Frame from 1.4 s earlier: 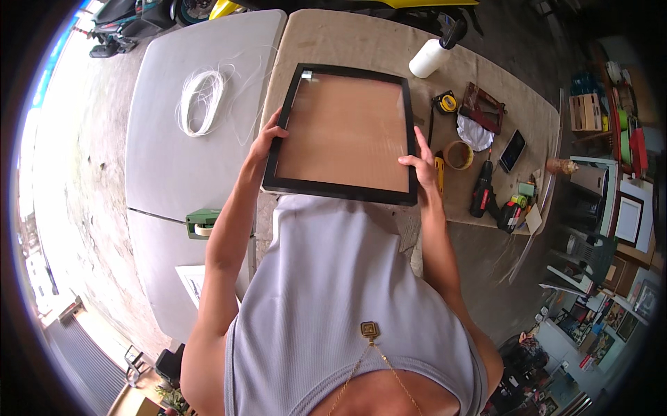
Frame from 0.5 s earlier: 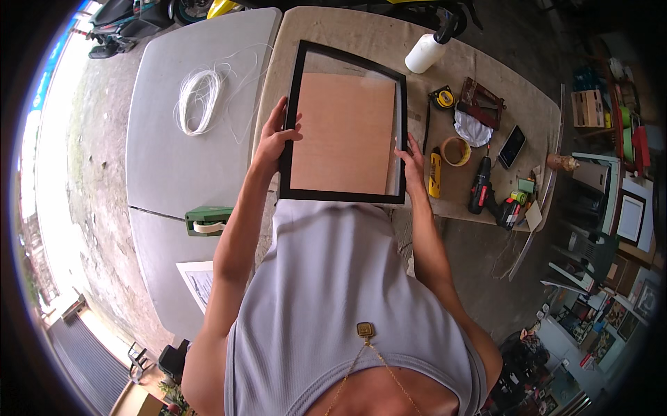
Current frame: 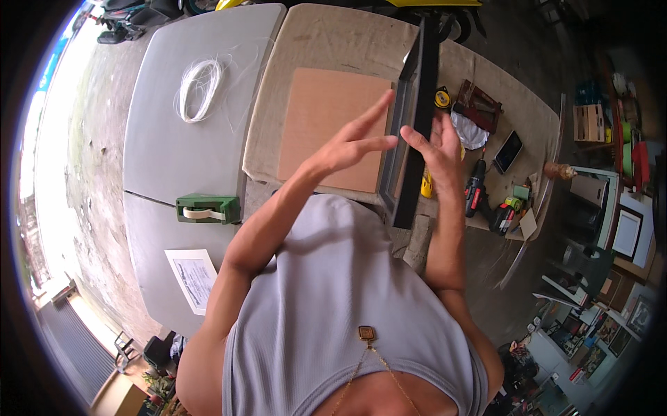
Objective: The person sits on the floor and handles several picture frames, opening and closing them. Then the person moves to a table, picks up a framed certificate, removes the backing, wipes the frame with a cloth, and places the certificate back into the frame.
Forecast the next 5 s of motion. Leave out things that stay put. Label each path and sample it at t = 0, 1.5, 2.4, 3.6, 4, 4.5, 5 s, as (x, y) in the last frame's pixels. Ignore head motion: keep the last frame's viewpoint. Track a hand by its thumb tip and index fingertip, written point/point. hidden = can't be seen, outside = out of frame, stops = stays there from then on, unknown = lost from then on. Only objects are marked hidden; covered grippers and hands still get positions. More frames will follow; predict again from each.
black picture frame with glass: (410, 125) (386, 123) (363, 110) (368, 119) (358, 140) (313, 115) (317, 117)
brown backing board: (335, 129) (159, 164) (192, 187) stops
white and black cloth: (469, 131) (469, 131) (469, 131) (469, 131) (463, 115) (495, 118) (288, 104)
left hand: (388, 144)/(380, 91) (164, 184)/(168, 184) (291, 111)/(281, 115) (313, 92)/(326, 71) (276, 134)/(300, 108) (256, 96)/(256, 74) (282, 88)/(275, 67)
right hand: (407, 129)/(420, 106) (431, 156)/(437, 120) (413, 144)/(417, 141) (467, 101)/(468, 107) (467, 112)/(470, 112) (498, 124)/(491, 105) (240, 121)/(252, 113)

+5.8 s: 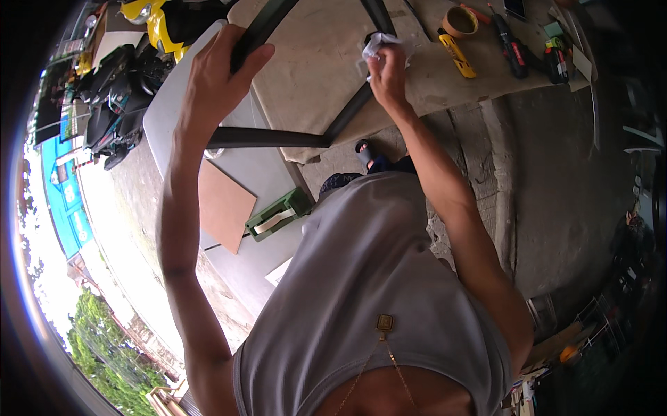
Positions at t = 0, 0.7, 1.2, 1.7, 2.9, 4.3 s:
black picture frame with glass: (295, 68) (313, 67) (301, 69) (291, 70) (314, 58) (322, 56)
white and black cloth: (381, 50) (347, 117) (336, 124) (324, 125) (346, 17) (340, 38)
right hand: (371, 60)/(379, 52) (333, 119)/(338, 115) (321, 132)/(324, 126) (309, 142)/(302, 137) (342, 8)/outside (326, 42)/(334, 33)

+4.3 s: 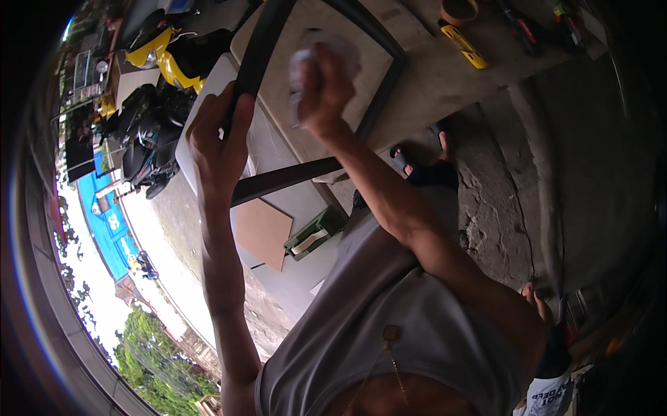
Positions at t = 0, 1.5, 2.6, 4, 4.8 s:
black picture frame with glass: (307, 88) (303, 101) (302, 111) (299, 138) (284, 102)
white and black cloth: (321, 64) (357, 138) (366, 128) (380, 141) (280, 170)
left hand: (249, 99)/(240, 87) (248, 101)/(235, 86) (286, 123)/(267, 113) (314, 149)/(297, 142) (265, 93)/(245, 103)
right hand: (315, 68)/(321, 57) (354, 161)/(350, 156) (353, 133)/(365, 125) (380, 139)/(382, 134) (286, 198)/(272, 179)

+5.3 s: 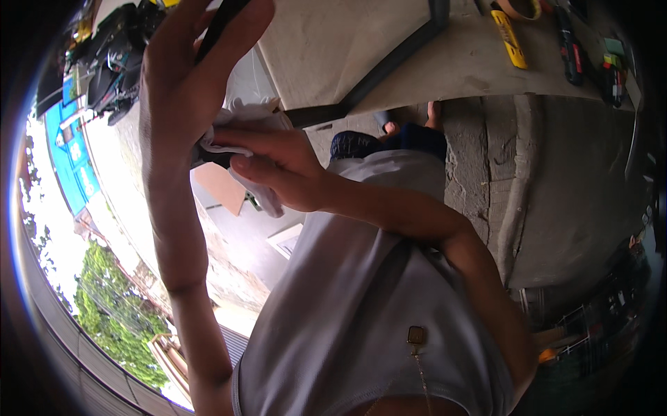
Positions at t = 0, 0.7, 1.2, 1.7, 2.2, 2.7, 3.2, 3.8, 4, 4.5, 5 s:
black picture frame with glass: (307, 44) (338, 18) (345, 33) (350, 43) (332, 26) (336, 18) (331, 32) (302, 41) (301, 46) (286, 43) (296, 39)
white and black cloth: (248, 146) (398, 14) (345, 98) (296, 131) (308, 48) (404, 27) (340, 123) (347, 74) (327, 13) (309, 116) (234, 142)
left hand: outside (236, 16)/outside (255, 28)/outside (278, 23)/outside (260, 20)/outside (266, 24)/outside (270, 24)/outside (272, 20)/outside (264, 22)/outside (253, 4)/outside (249, 6)/outside
right hand: (238, 175)/(212, 139) (387, 8)/outside (346, 91)/(362, 81) (303, 115)/(299, 122) (342, 14)/(316, 4) (396, 23)/(421, 12) (340, 110)/(346, 103) (343, 75)/(345, 67) (326, 18)/(343, 3) (299, 134)/(295, 122) (232, 179)/(224, 150)

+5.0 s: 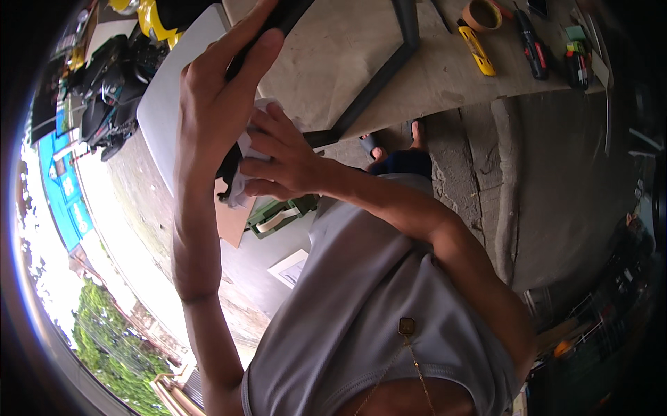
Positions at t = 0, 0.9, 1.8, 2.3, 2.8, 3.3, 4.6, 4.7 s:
black picture frame with glass: (313, 62) (341, 57) (342, 49) (343, 54) (346, 54) (334, 51) (309, 43) (311, 42)
white and black cloth: (248, 156) (382, 55) (355, 90) (325, 137) (269, 144) (298, 42) outside outside
left hand: (278, 33)/outside (265, 48)/(265, 3) (256, 39)/outside (261, 39)/outside (265, 41)/(254, 1) (231, 39)/(227, 2) (207, 56)/(192, 17) (205, 59)/(190, 20)
right hand: (246, 191)/(240, 163) (364, 50)/(370, 43) (355, 94)/(364, 86) (328, 137)/(336, 130) (266, 142)/(275, 139) (255, 59)/(278, 38) outside outside

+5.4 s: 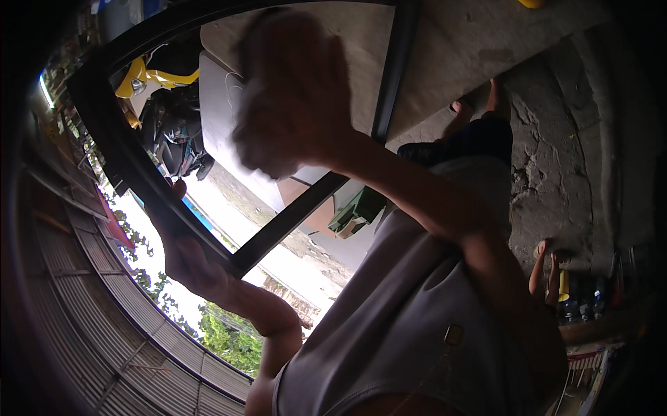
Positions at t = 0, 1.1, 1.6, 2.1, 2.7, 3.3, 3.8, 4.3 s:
black picture frame with glass: (261, 109) (268, 118) (264, 121) (239, 125) (249, 164) (311, 73) (314, 32) (315, 29)
white and black cloth: (266, 104) (263, 218) (380, 160) (408, 52) outside stops
left hand: (176, 247)/(153, 196) (179, 239)/(150, 190) (188, 227)/(160, 187) (201, 211)/(171, 176) (222, 211)/(153, 201) (464, 166)/(456, 148) (500, 124)/(503, 121) (461, 184)/(469, 176)
right hand: (246, 106)/(244, 64) (268, 242)/(236, 235) (377, 168)/(368, 160) (416, 50)/(409, 36) outside outside outside outside

